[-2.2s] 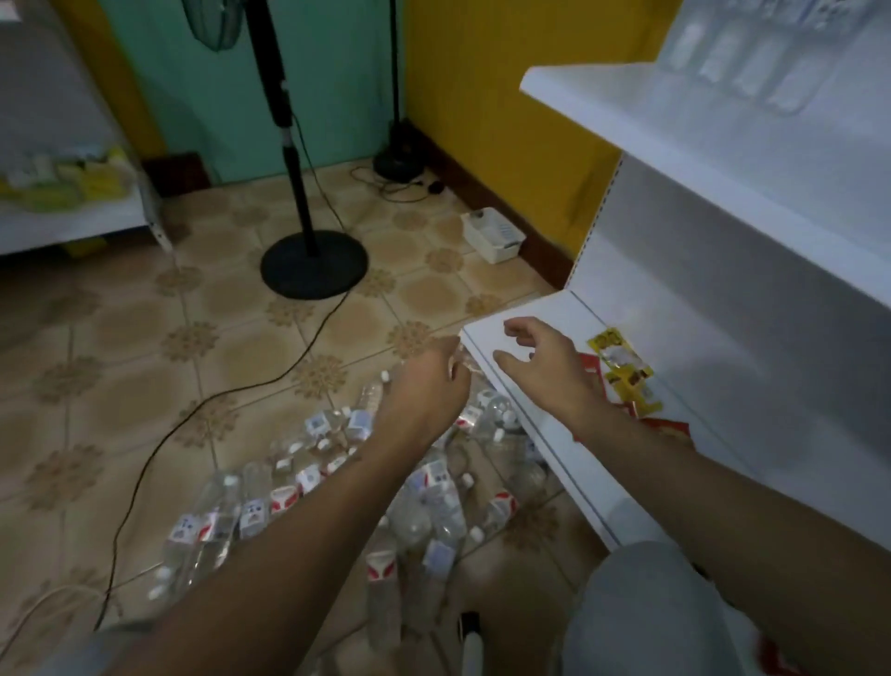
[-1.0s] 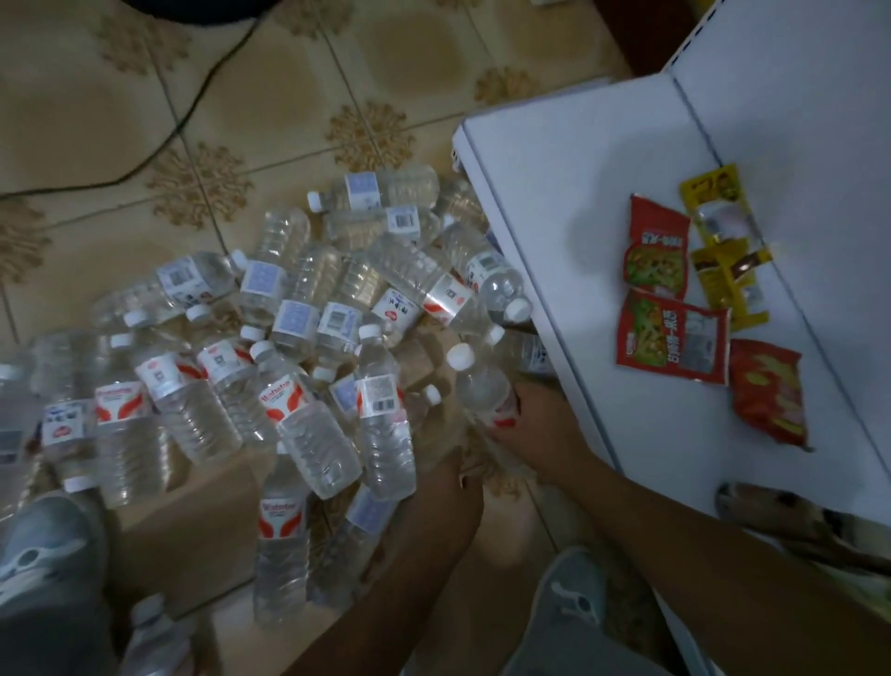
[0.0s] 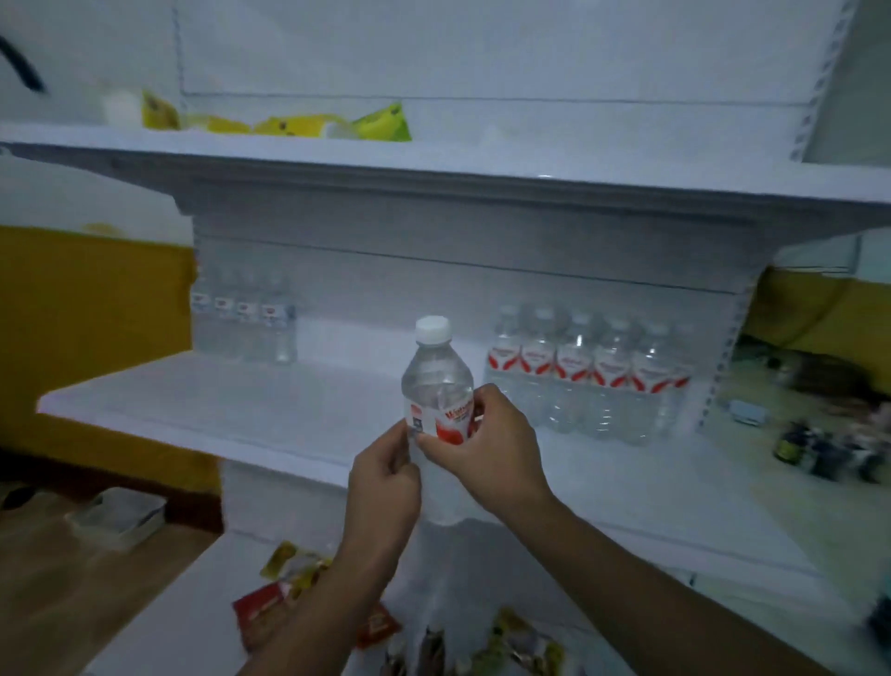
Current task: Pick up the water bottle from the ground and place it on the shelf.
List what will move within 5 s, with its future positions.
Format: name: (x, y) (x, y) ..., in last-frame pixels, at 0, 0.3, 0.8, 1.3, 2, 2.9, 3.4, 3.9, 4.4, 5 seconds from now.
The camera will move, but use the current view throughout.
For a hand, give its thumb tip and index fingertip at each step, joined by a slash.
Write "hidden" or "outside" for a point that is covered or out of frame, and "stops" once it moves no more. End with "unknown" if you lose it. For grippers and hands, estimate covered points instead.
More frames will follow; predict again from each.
clear water bottle with red and white label: (440, 418) (711, 446) (771, 446) (696, 399) (688, 390) hidden hidden hidden hidden hidden
clear water bottle with red and white label: outside outside outside outside outside outside outside outside outside (202, 529)
left hand: (425, 443)/(446, 420) (664, 471)/(699, 454) (727, 480)/(729, 440) (687, 508)/(663, 472) (686, 511)/(663, 474) (235, 618)/(234, 574) outside outside outside (187, 551)/(199, 518)
right hand: (410, 434)/(452, 404) (669, 458)/(718, 440) (737, 455)/(788, 455) (664, 393)/(701, 399) (663, 392)/(692, 392) (267, 531)/(272, 498) outside outside outside (169, 552)/(193, 515)

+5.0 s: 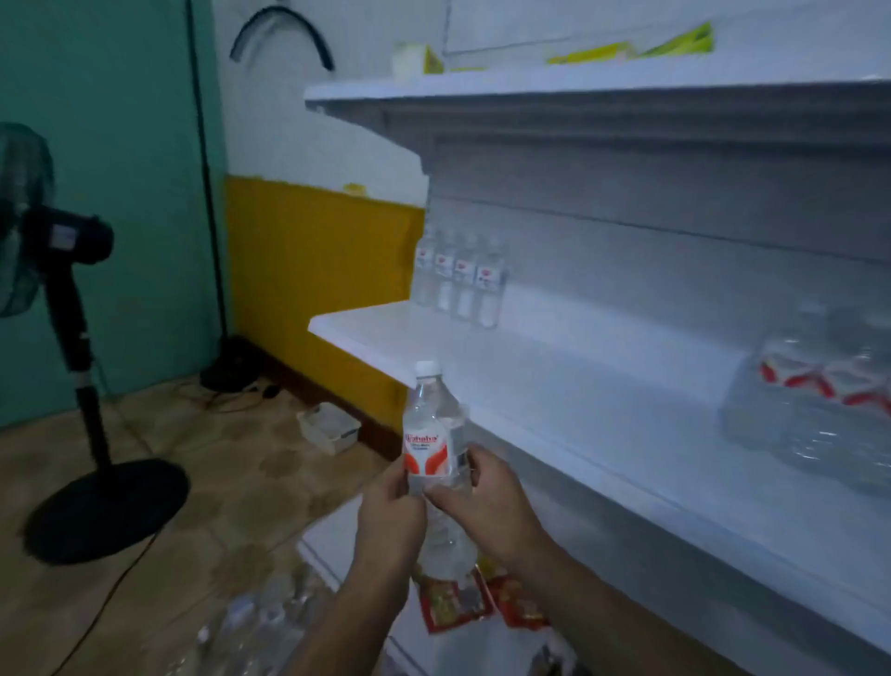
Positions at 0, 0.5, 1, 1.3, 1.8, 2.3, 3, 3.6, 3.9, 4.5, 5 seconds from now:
clear water bottle with red and white label: (437, 471) outside outside (841, 408) (785, 381) (795, 388) stops
left hand: (432, 490)/(446, 462) outside outside (809, 487)/(793, 445) (783, 506)/(758, 470) (782, 507)/(759, 474) (671, 472)/(657, 438) (270, 590)/(265, 554) outside outside outside
right hand: (418, 486)/(434, 456) outside (890, 485)/outside (799, 426)/(824, 408) (765, 399)/(787, 379) (776, 396)/(802, 381) (720, 426)/(755, 399) (319, 584)/(340, 537) outside/(240, 636) outside outside

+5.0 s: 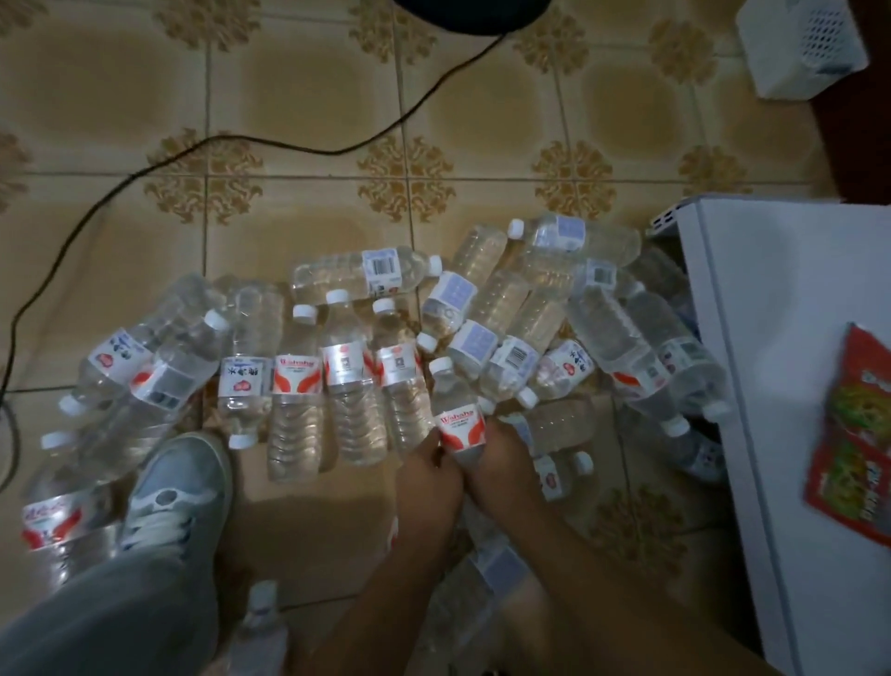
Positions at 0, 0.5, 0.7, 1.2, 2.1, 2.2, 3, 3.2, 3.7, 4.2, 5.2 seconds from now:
clear water bottle with red and white label: (461, 425) (773, 343) hidden hidden hidden hidden hidden hidden hidden hidden hidden
left hand: (450, 457)/(462, 427) (722, 412)/(747, 315) unknown
right hand: (440, 446)/(462, 433) (677, 401)/(738, 348) unknown

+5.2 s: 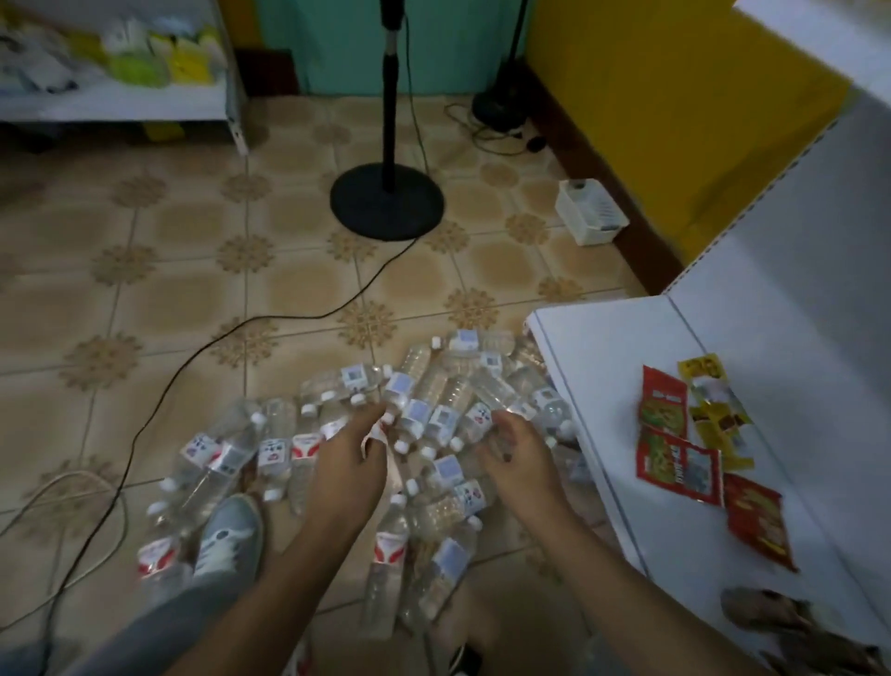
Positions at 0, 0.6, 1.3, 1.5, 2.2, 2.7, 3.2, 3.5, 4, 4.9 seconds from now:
clear water bottle with red and white label: hidden (363, 434) (370, 435) (387, 427) outside hidden hidden hidden hidden hidden
left hand: (374, 434)/(386, 396) (326, 458)/(336, 433) (330, 455)/(338, 433) (339, 437)/(355, 423) outside unknown
right hand: (476, 444)/(489, 412) (359, 443)/(369, 430) (365, 441)/(379, 429) (388, 445)/(391, 425) outside unknown

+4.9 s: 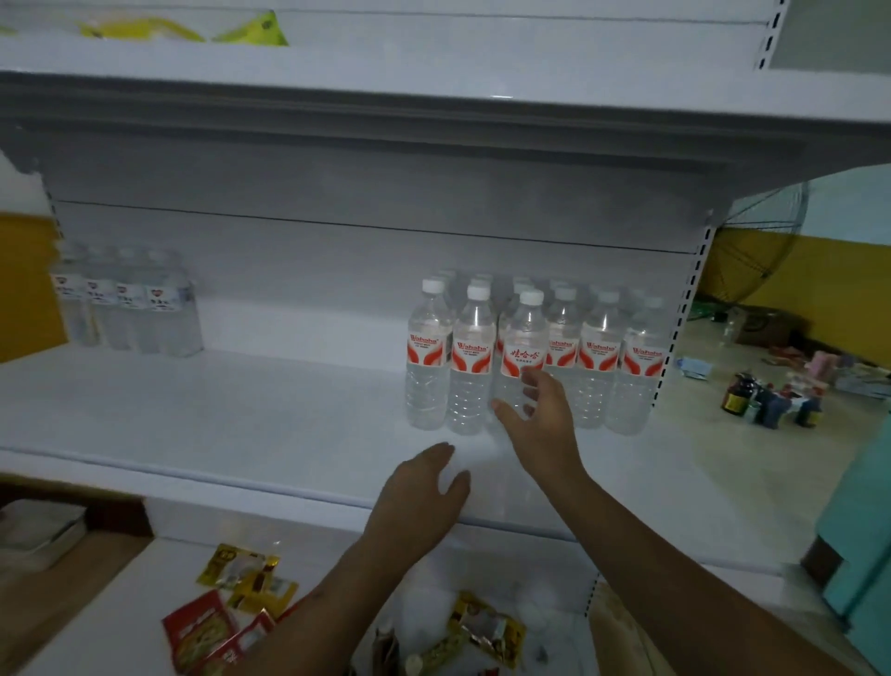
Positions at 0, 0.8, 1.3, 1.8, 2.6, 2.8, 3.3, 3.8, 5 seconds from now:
clear water bottle with white heart-logo label: outside outside outside outside outside outside outside (62, 417) (190, 316)
left hand: (468, 466)/(451, 436) outside outside outside outside outside outside outside (169, 417)/(177, 400)
right hand: (490, 400)/(519, 367) outside outside outside outside outside outside outside/(71, 358) (161, 309)/(208, 291)

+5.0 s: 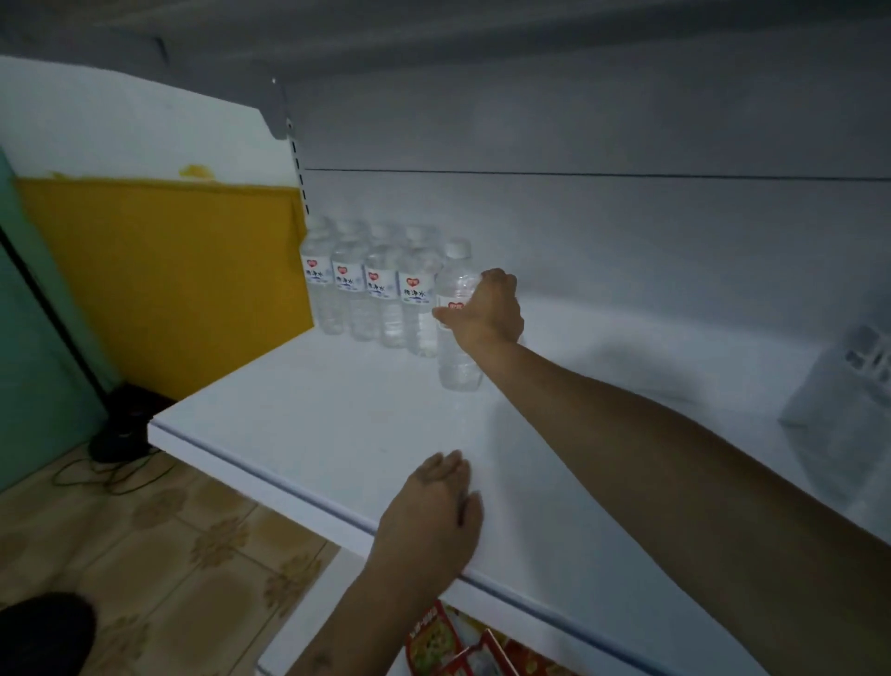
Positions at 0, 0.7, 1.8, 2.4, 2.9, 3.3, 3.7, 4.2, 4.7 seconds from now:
clear water bottle with white heart-logo label: (459, 316) (453, 298) hidden hidden hidden hidden hidden (454, 301) (454, 301)
clear water bottle with white heart-logo label: outside outside outside outside outside outside outside outside (421, 564)
left hand: (478, 482)/(471, 445) (474, 483)/(469, 455) outside outside outside outside outside outside outside/(398, 567)
right hand: (432, 309)/(480, 283) (426, 297)/(481, 271) outside outside outside outside outside outside (386, 615)/(405, 529)

